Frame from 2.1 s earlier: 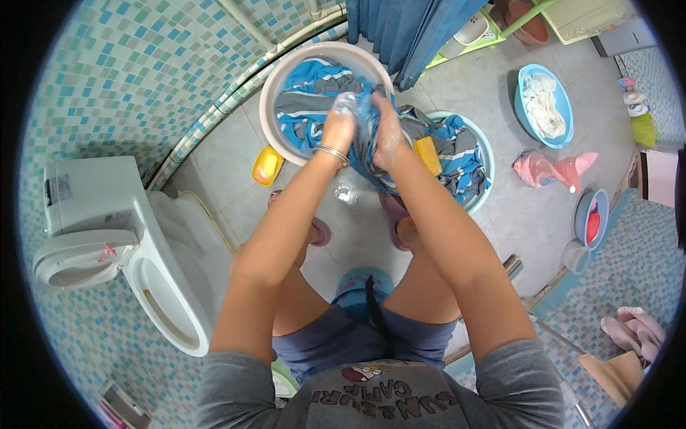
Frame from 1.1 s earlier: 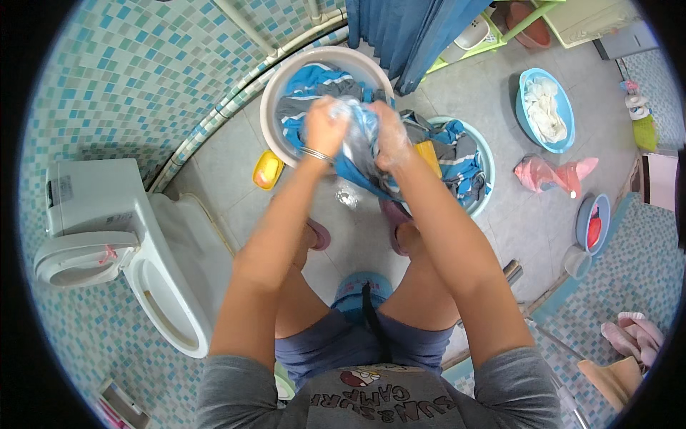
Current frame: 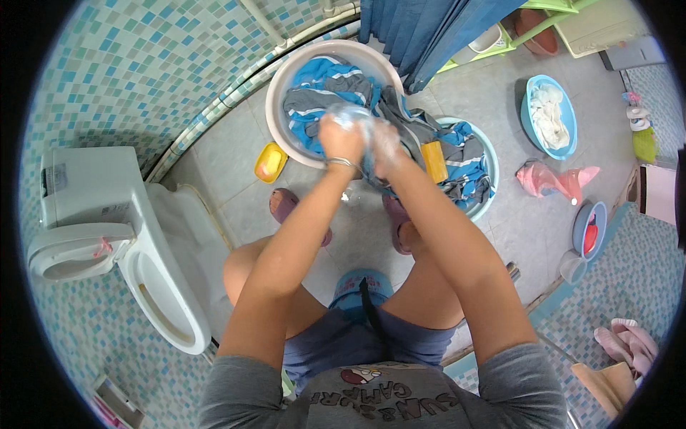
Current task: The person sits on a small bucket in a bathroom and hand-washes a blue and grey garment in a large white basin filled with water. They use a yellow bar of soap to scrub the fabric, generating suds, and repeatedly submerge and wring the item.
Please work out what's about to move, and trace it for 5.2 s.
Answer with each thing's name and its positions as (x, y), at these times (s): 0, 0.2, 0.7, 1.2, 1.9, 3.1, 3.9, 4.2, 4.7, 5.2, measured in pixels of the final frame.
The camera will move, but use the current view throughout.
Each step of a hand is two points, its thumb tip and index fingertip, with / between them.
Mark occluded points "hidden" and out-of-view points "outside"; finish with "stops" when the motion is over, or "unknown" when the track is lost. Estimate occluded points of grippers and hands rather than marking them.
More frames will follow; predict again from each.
blue and grey striped garment: (364, 113) (377, 111) (374, 131) (379, 125) (369, 116) (376, 135) (370, 127) (359, 132) (370, 140) (377, 121)
left hand: (356, 126)/(343, 111) (410, 126)/(408, 91) (350, 113)/(354, 109) (368, 130)/(365, 103) (382, 111)/(369, 109) (321, 147)/(301, 127) (300, 103)/(314, 105) (316, 104)/(326, 111) (320, 166)/(307, 143) (384, 129)/(374, 110)
right hand: (364, 118)/(359, 123) (414, 99)/(388, 103) (403, 99)/(379, 102) (410, 103)/(403, 101) (381, 103)/(366, 107) (418, 93)/(419, 92) (414, 84)/(403, 87) (378, 144)/(390, 114) (416, 105)/(408, 105) (379, 105)/(363, 108)

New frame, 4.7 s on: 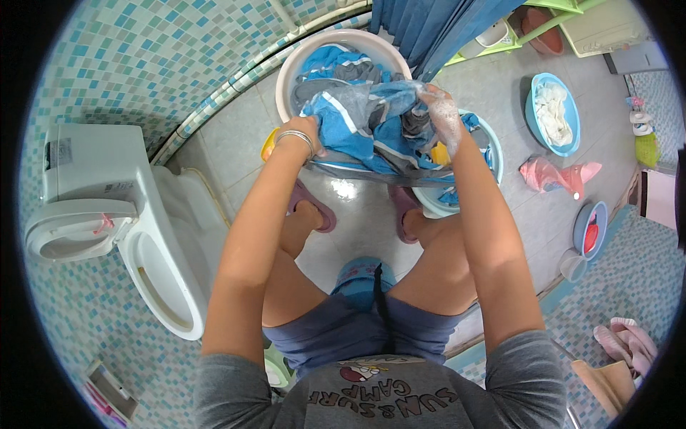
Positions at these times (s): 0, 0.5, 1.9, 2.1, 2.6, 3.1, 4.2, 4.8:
blue and grey striped garment: (373, 123) (381, 104) (388, 128) (373, 133) (376, 119) (382, 112) (380, 109) (379, 99)
left hand: (323, 149)/(310, 127) (388, 111)/(379, 92) (366, 193)/(357, 178) (351, 175)/(343, 170) (363, 104)/(364, 101) (381, 100)/(371, 86) (372, 95)/(369, 87) (410, 118)/(407, 100)
right hand: (418, 90)/(410, 91) (383, 88)/(367, 91) (443, 76)/(436, 85) (385, 116)/(392, 121) (395, 119)/(385, 118) (396, 101)/(387, 103) (393, 92)/(380, 94) (394, 86)/(380, 81)

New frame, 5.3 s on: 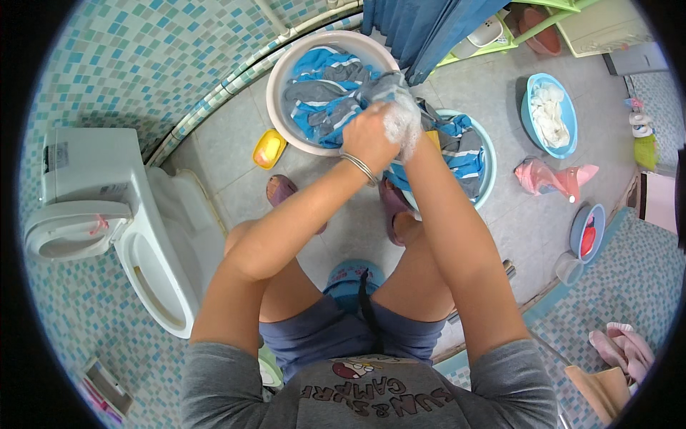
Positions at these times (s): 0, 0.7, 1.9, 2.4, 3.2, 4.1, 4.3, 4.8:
blue and grey striped garment: (362, 103) (354, 104) (376, 107) (358, 108) (373, 102) (360, 107) (344, 104) (347, 103)
left hand: (400, 121)/(394, 109) (374, 119)/(368, 112) (364, 123)/(369, 88) (428, 145)/(418, 125) (345, 98)/(344, 101) (323, 131)/(322, 118) (314, 93)/(317, 86) (344, 104)/(339, 87)
right hand: (389, 88)/(376, 88) (377, 86)/(369, 86) (403, 73)/(389, 73) (382, 99)/(374, 96) (428, 54)/(423, 52) (409, 88)/(399, 84) (378, 93)/(384, 92) (369, 96)/(357, 95)

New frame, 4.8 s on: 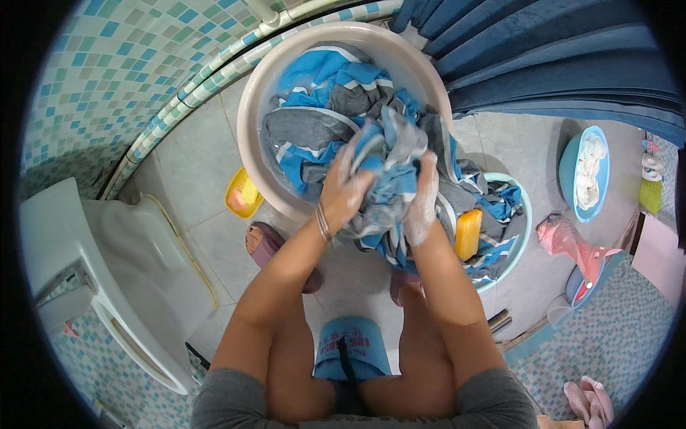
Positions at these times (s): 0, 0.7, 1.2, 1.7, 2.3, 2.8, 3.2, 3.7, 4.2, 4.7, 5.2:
blue and grey striped garment: (381, 159) (385, 167) (395, 153) (387, 162) (392, 153) (401, 179) (389, 166) (399, 158) (394, 172) (385, 179) (422, 192)
left hand: (379, 169)/(370, 128) (338, 200)/(333, 158) (407, 194)/(396, 161) (391, 147)/(382, 137) (406, 171)/(400, 158) (352, 213)/(359, 158) (365, 160)/(359, 134) (437, 183)/(411, 149) (323, 215)/(335, 173) (296, 166)/(293, 144) (369, 213)/(402, 155)
right hand: (417, 151)/(396, 140) (438, 164)/(426, 148) (406, 148)/(392, 143) (402, 154)/(389, 151) (410, 154)/(394, 152) (467, 176)/(456, 144) (441, 157)/(431, 145) (420, 161)/(403, 153) (353, 223)/(359, 205) (385, 225)/(408, 190) (445, 228)/(459, 188)

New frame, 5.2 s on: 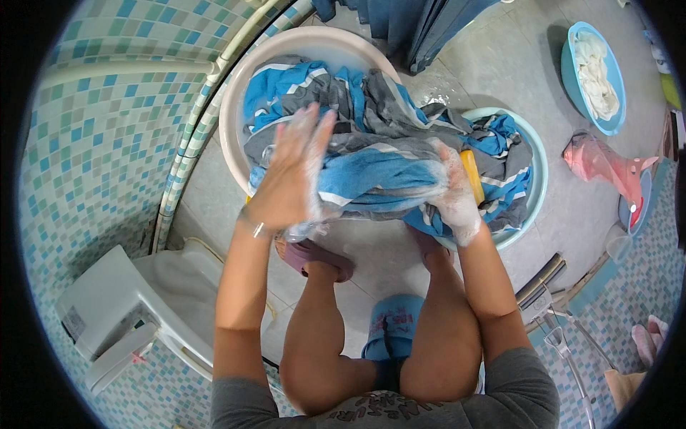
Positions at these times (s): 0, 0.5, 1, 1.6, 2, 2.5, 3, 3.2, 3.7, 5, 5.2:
blue and grey striped garment: (373, 161) (382, 147) (365, 155) (356, 156) (345, 152) (369, 142) (366, 145) (356, 155) (350, 152) (368, 159) (348, 154)
left hand: (334, 197)/(336, 135) (417, 178)/(413, 155) (318, 161)/(315, 137) (309, 175)/(312, 156) (265, 111)/(272, 99) (399, 133)/(386, 126) (383, 128)/(363, 132) (282, 93)/(264, 93) (328, 165)/(326, 127) (323, 183)/(307, 163) (314, 165)/(296, 128)
right hand: (406, 188)/(417, 142) (411, 142)/(389, 139) (383, 184)/(389, 187) (364, 205)/(371, 178) (380, 139)/(376, 129) (402, 126)/(384, 125) (383, 130)/(379, 139) (390, 142)/(401, 136) (357, 164)/(351, 123) (413, 120)/(408, 121) (398, 118)/(396, 113)

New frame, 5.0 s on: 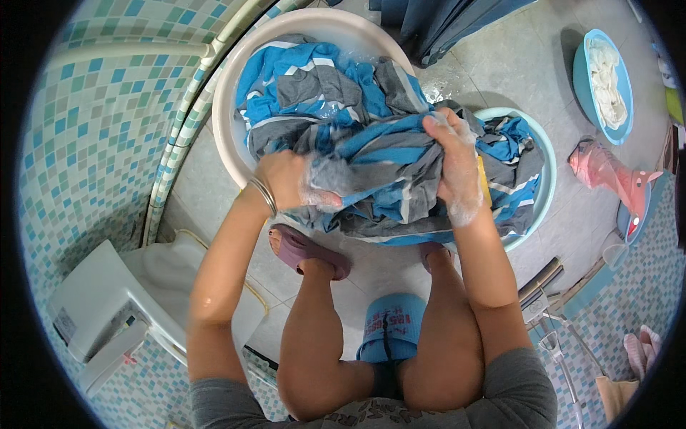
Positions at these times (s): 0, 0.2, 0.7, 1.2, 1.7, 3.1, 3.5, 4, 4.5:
blue and grey striped garment: (375, 156) (355, 149) (369, 144) (364, 145) (346, 141) (368, 127) (350, 136) (351, 136) (363, 149)
left hand: (324, 179)/(308, 156) (316, 160)/(297, 117) (388, 149)/(377, 121) (360, 126)/(354, 129) (327, 180)/(310, 121) (371, 131)/(360, 117) (322, 123)/(318, 106) (345, 183)/(335, 122) (332, 127)/(338, 102)
right hand: (429, 117)/(422, 117) (412, 113)/(409, 107) (394, 114)/(375, 122) (361, 158)/(362, 139) (353, 178)/(346, 126) (364, 157)/(365, 135) (387, 132)/(388, 128) (354, 165)/(346, 124) (383, 115)/(371, 108)

